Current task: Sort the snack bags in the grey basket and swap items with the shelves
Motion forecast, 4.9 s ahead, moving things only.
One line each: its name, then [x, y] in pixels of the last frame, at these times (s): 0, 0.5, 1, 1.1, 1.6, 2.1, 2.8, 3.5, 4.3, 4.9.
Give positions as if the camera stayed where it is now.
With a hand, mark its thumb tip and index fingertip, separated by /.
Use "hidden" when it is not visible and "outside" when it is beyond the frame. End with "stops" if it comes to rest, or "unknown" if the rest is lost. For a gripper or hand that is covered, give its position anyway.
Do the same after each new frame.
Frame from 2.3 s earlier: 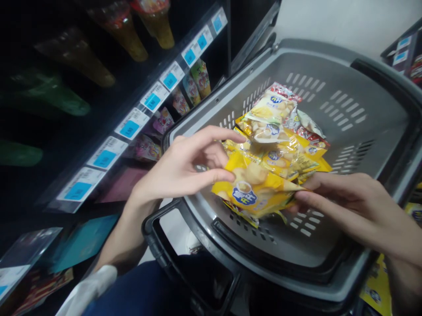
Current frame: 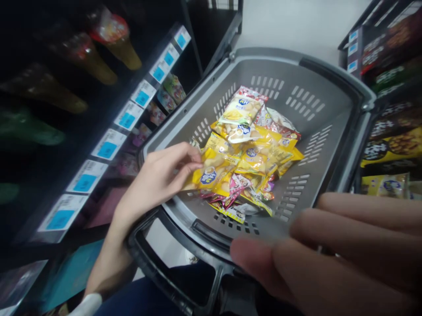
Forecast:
yellow snack bag: [212, 174] [202, 155] [209, 134] [211, 132] [211, 134] [211, 134] [212, 135] [214, 131] [208, 123] [203, 118]
left hand: [197, 163]/[198, 165] [186, 154]/[181, 154] [204, 163]/[169, 103] [204, 165]/[169, 103] [198, 170]/[176, 111] [199, 171]/[180, 116] [195, 170]/[188, 123] [192, 168]/[185, 149] [181, 147]/[178, 148] [194, 155]/[196, 162]

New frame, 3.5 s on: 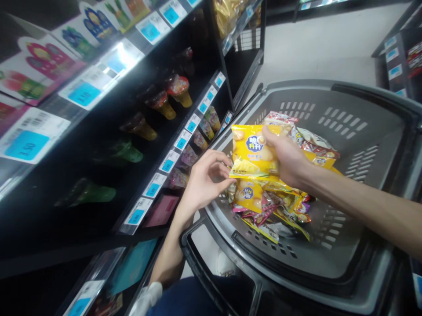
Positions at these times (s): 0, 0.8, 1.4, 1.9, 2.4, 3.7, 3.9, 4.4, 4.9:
yellow snack bag: [255, 151] [251, 146] [246, 142] [247, 142] [247, 149] [246, 154] [246, 151] [248, 151] [238, 143]
left hand: [235, 181]/[232, 166] [229, 164]/[226, 165] [238, 171]/[237, 176] [237, 169]/[213, 160] [239, 178]/[222, 147] [238, 182]/[229, 149] [237, 177]/[224, 140] [235, 175]/[225, 161] [218, 155]/[213, 163]
right hand: [260, 122]/[250, 137] [272, 104]/[249, 115] [261, 123]/[259, 125] [258, 122]/[259, 126] [253, 125]/[255, 132] [251, 129]/[253, 137] [257, 129]/[263, 128] [264, 131]/[257, 127] [252, 130]/[255, 136]

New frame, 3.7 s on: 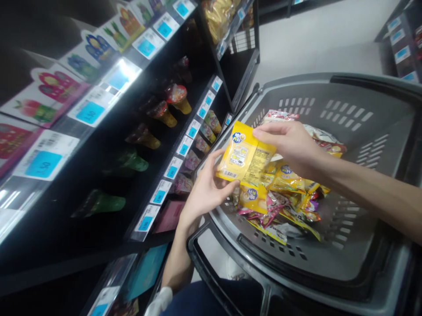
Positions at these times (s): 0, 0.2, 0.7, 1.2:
yellow snack bag: [245, 155] [246, 153] [247, 153] [236, 145]
left hand: [239, 184]/[228, 152] [238, 179]/[222, 144] [235, 178]/[225, 164] [217, 159]/[214, 167]
right hand: [248, 131]/[251, 138] [254, 130]/[260, 128] [262, 131]/[254, 128] [249, 131]/[253, 137]

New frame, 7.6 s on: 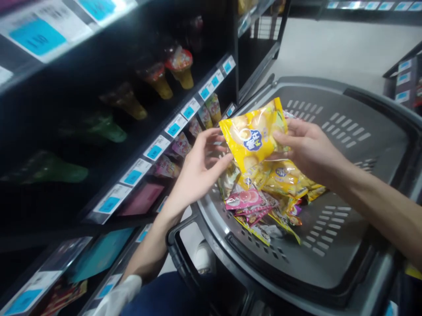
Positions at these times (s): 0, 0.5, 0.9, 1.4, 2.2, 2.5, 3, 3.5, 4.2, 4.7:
yellow snack bag: [254, 137] [240, 145] [237, 148] [241, 155] [256, 151] stops
left hand: [232, 156]/[223, 133] [218, 144]/[209, 132] [206, 140]/[197, 130] [219, 143]/[207, 128] [233, 172]/[237, 131] [236, 169]/[240, 131] [236, 170]/[241, 132] [237, 171]/[240, 133] stops
right hand: [268, 134]/[267, 131] [255, 144]/[271, 154] [251, 162]/[260, 166] [249, 170]/[253, 171] [263, 129]/[266, 139] stops

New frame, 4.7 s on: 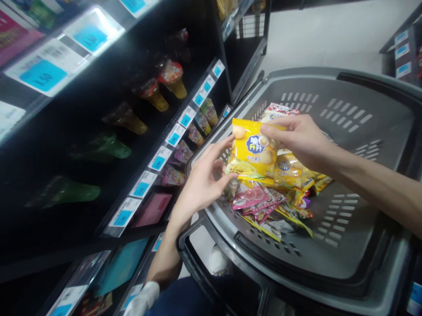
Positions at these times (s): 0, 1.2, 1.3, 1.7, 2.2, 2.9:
yellow snack bag: [253, 150] [245, 141] [245, 140] [251, 151] [252, 162] [250, 158]
left hand: [239, 173]/[237, 135] [225, 159]/[221, 153] [225, 157]/[222, 153] [243, 173]/[225, 190] [247, 189]/[243, 195] [246, 187]/[245, 191]
right hand: [254, 128]/[259, 137] [270, 127]/[257, 126] [265, 129]/[257, 128] [258, 127]/[265, 132] [255, 134]/[263, 139] [258, 127]/[264, 143]

